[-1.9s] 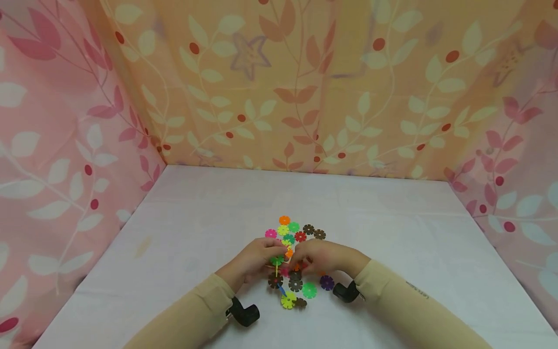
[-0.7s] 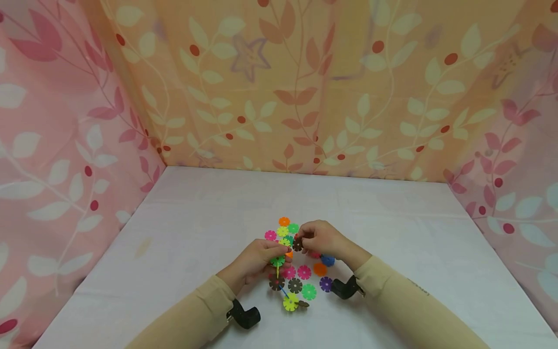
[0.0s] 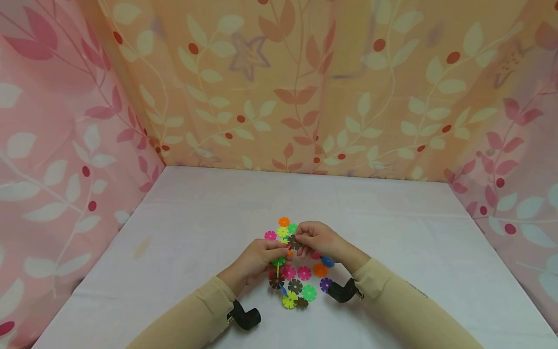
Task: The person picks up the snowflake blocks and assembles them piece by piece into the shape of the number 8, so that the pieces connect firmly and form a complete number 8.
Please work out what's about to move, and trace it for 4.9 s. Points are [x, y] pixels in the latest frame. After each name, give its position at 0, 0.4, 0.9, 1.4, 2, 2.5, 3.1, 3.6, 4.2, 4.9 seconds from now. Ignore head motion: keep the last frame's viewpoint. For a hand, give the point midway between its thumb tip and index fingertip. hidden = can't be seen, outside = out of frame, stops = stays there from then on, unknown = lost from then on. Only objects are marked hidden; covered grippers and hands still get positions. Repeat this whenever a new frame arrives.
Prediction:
multicolored chain of joined snowflake blocks: [279, 280] [279, 280] [285, 281] [281, 282] [271, 270] [272, 267] [273, 268] [274, 269] [273, 267] [280, 261]

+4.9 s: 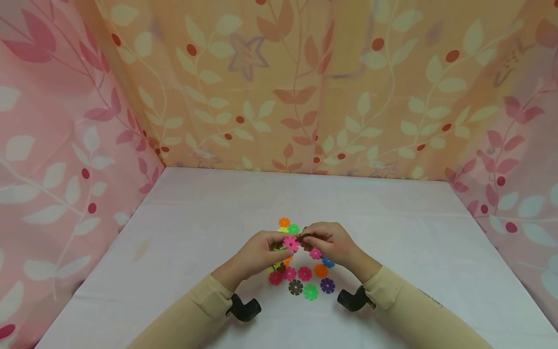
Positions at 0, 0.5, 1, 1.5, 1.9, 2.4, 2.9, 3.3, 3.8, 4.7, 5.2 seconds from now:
multicolored chain of joined snowflake blocks: [279, 262] [285, 259] [284, 259] [288, 265] [289, 265] [289, 267] [290, 269] [291, 272] [289, 268] [284, 272] [283, 271]
brown snowflake block: [303, 238] [311, 236] [313, 238] [309, 243] stops
left hand: [297, 249] [291, 256] [291, 249] [292, 254] [292, 254] [305, 249] [308, 248] [310, 251] [311, 256] [302, 260] [302, 257]
right hand: [301, 242] [308, 243] [310, 246] [310, 249] [309, 249] [307, 247] [307, 248] [308, 248] [310, 248] [313, 253] [311, 247]

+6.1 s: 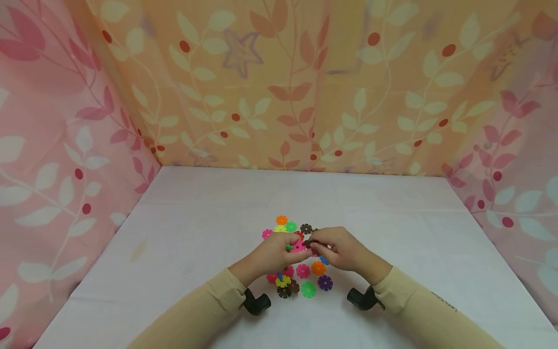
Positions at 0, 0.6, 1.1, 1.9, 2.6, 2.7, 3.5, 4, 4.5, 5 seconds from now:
multicolored chain of joined snowflake blocks: [282, 271] [282, 267] [286, 264] [284, 267] [286, 269] [284, 267] [285, 262] [286, 249] [284, 261] [283, 263]
brown snowflake block: [309, 243] [314, 253] [307, 250] stops
orange snowflake block: [318, 269] [318, 269] [318, 269] [308, 236] [308, 241] [307, 238] [308, 236] [312, 240] stops
left hand: [301, 257] [303, 246] [298, 236] [305, 245] [307, 250] [306, 249] [305, 244] [305, 252] [307, 246] [309, 247]
right hand: [308, 250] [314, 258] [318, 269] [308, 241] [306, 244] [306, 244] [307, 241] [310, 245] [317, 239] [314, 242]

